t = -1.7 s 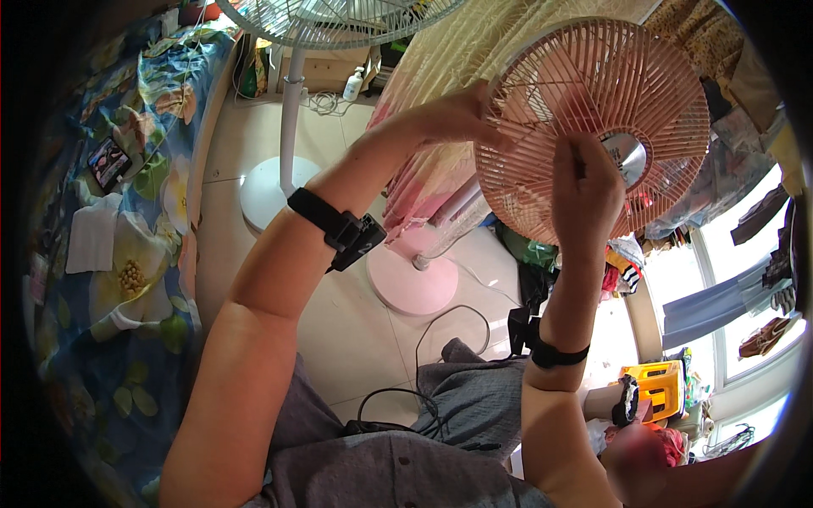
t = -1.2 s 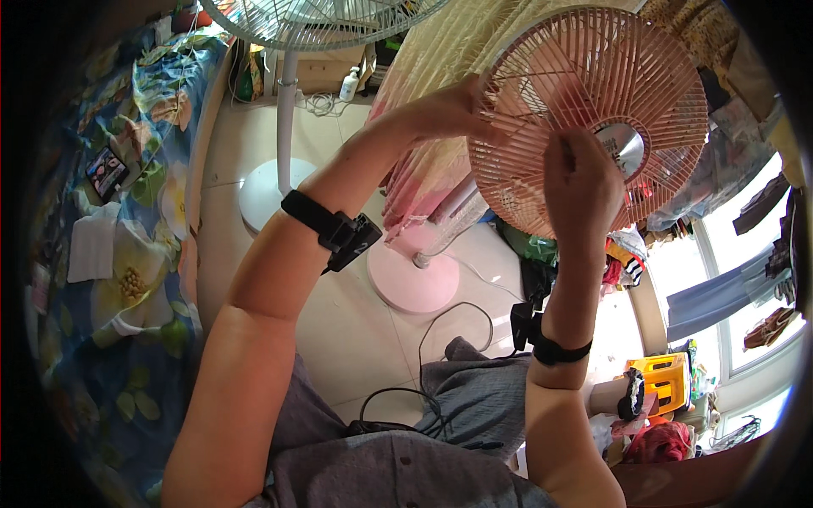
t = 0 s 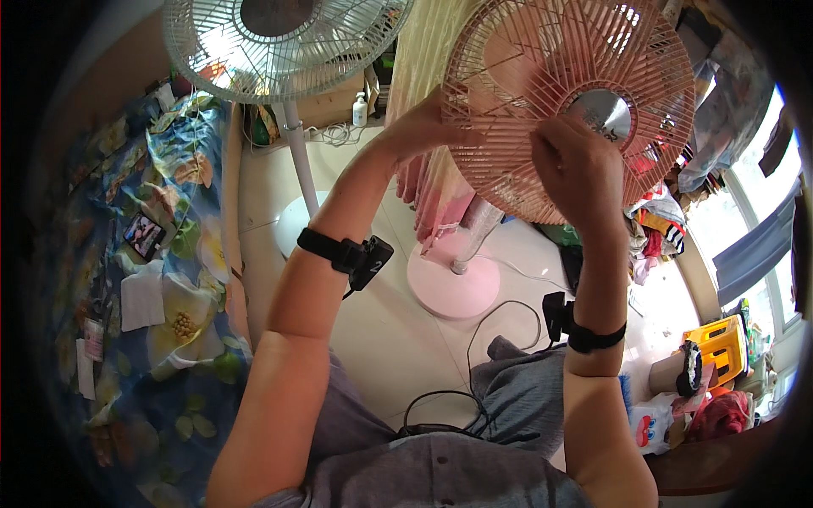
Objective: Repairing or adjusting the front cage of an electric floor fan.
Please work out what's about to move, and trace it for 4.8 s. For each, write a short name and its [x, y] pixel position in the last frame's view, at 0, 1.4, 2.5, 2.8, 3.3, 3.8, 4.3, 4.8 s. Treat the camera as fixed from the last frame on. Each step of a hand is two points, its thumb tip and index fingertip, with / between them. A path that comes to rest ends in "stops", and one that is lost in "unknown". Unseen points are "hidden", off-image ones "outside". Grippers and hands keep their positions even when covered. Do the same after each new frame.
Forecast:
thin cotton swab: [532, 126] [544, 113] [551, 107] [565, 105] [517, 92] [552, 93] [531, 83] [529, 79]
left hand: [484, 141]/[479, 95] [481, 95]/[445, 51] [489, 92]/[449, 49] [493, 97]/[445, 52] [501, 101]/[451, 50] [496, 98]/[447, 50] stops
right hand: [539, 136]/[552, 142] [553, 129]/[557, 138] [561, 127]/[562, 130] [572, 122]/[568, 118] [527, 112]/[530, 105] [562, 113]/[563, 120] [535, 105]/[543, 108] [534, 103]/[539, 100]

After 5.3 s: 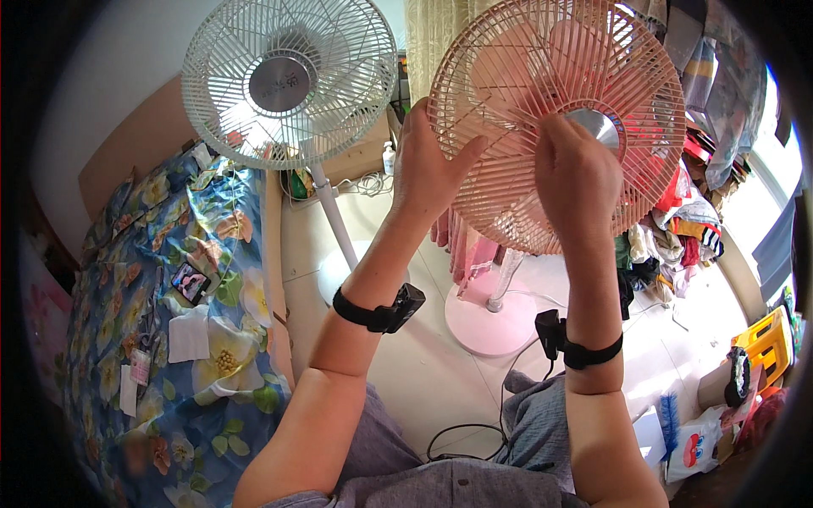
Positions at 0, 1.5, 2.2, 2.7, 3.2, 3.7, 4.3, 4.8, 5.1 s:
thin cotton swab: [540, 118] [513, 107] [505, 81] [522, 90] [519, 93] [527, 79] [540, 82] [541, 89] [535, 81]
left hand: [482, 141]/[434, 102] [488, 141]/[433, 101] [492, 139]/[444, 111] [492, 143]/[440, 103] [500, 142]/[446, 104] stops
right hand: [544, 134]/[546, 133] [521, 137]/[520, 123] [523, 91]/[531, 91] [535, 102]/[535, 97] [541, 105]/[543, 101] [538, 94]/[543, 92] [550, 97]/[553, 93] [543, 101]/[550, 102] [538, 101]/[550, 102]

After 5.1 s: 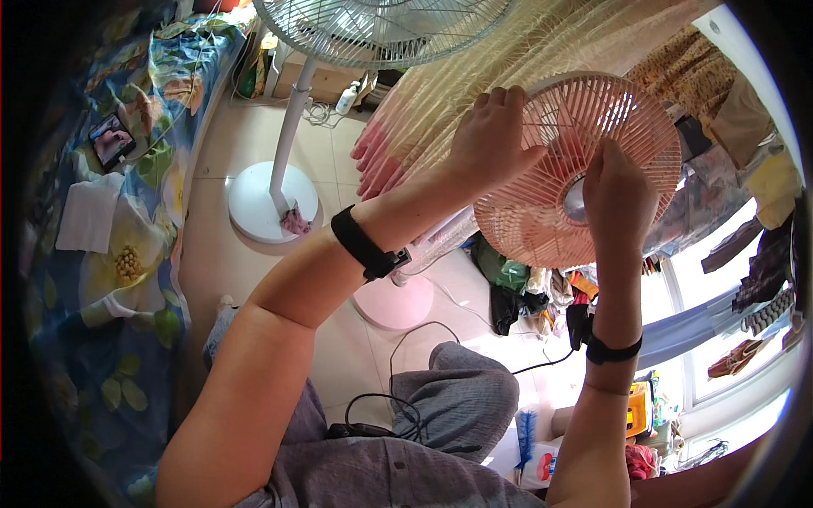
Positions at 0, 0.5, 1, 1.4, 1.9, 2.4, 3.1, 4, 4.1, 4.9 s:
thin cotton swab: [603, 138] [591, 145] [600, 153] [601, 136] [634, 89] [628, 99] [553, 163] [578, 179] [582, 181] [586, 184]
left hand: [544, 152]/[516, 91] [541, 152]/[513, 93] [538, 148]/[516, 97] [543, 151]/[517, 93] [545, 149]/[517, 90] [545, 151]/[518, 92] [548, 152]/[548, 104] [554, 195]/[550, 198] [558, 193]/[558, 194] [576, 189]/[568, 202]
right hand: [597, 152]/[602, 158] [579, 165]/[588, 169] [599, 163]/[598, 162] [593, 144]/[596, 153] [634, 95]/[632, 98] [628, 106]/[620, 103] [566, 173]/[563, 161] [582, 183]/[577, 166] [589, 187]/[578, 174] [586, 198]/[589, 184]

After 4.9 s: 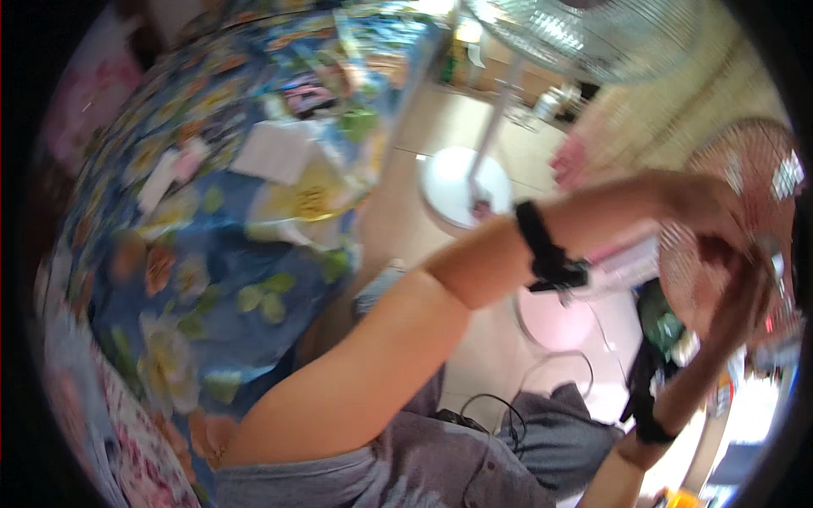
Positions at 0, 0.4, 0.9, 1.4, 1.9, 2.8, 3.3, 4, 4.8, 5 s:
thin cotton swab: [750, 248] [709, 238] [692, 217] [718, 241] [715, 235] [707, 227] [737, 252] [725, 243] [719, 228] [705, 227]
left hand: [741, 250]/[732, 263] [696, 134]/[679, 105] [699, 174]/[680, 146] [711, 179]/[688, 155] [710, 182]/[690, 164] [714, 185]/[691, 164] [711, 183]/[692, 166] [704, 180]/[683, 163] stops
right hand: [747, 264]/[752, 250] [717, 248]/[714, 239] [699, 230]/[699, 225] [717, 250]/[719, 253] [714, 244]/[715, 247] [709, 238]/[709, 243] [738, 256]/[735, 260] [720, 247]/[721, 255] [718, 233]/[717, 238] [709, 235]/[708, 237]

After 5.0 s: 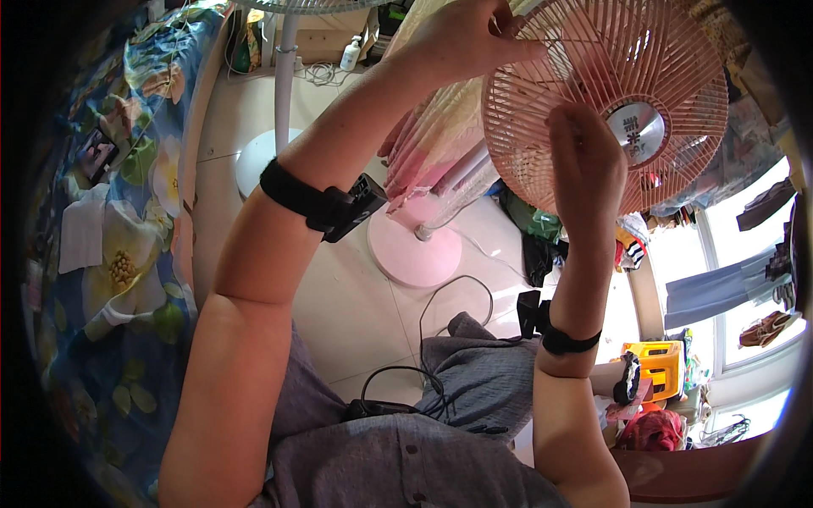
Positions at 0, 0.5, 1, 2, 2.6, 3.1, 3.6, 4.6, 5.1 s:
thin cotton swab: [551, 108] [565, 111] [561, 124] [542, 122] [547, 118] [520, 110] [533, 114] [555, 135] [534, 115]
left hand: [540, 50]/[506, 41] [542, 32]/[509, 21] [541, 104]/[539, 96] [528, 108]/[524, 108] [539, 108]/[514, 106] [514, 50]/[474, 33] [544, 57]/[497, 42] [552, 48]/[499, 41] [557, 51]/[505, 41]
right hand: [559, 114]/[559, 118] [567, 124]/[563, 121] [570, 130]/[563, 126] [556, 130]/[550, 128] [556, 129]/[557, 121] [520, 121]/[526, 124] [540, 124]/[543, 120] [560, 139]/[559, 140] [549, 127]/[552, 129]

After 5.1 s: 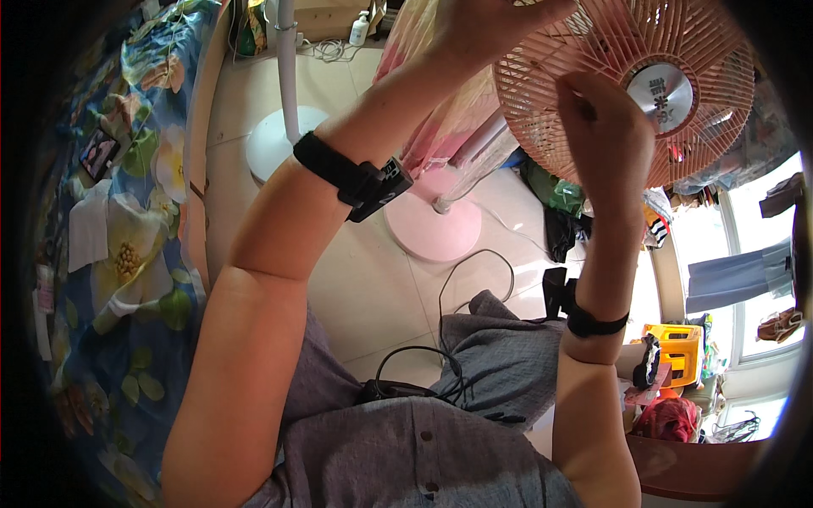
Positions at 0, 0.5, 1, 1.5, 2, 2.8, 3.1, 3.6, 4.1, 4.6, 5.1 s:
thin cotton swab: [549, 74] [564, 103] [579, 113] [594, 116] [600, 118] [579, 95] [603, 104] [547, 85] [553, 89] [585, 98] [581, 94]
right hand: [567, 87]/[570, 89] [570, 112]/[574, 113] [596, 122]/[594, 115] [606, 122]/[603, 121] [608, 124]/[610, 121] [588, 105]/[590, 104] [614, 108]/[614, 107] [565, 95]/[567, 99] [573, 95]/[571, 91] [599, 103]/[598, 99] [592, 100]/[592, 104]

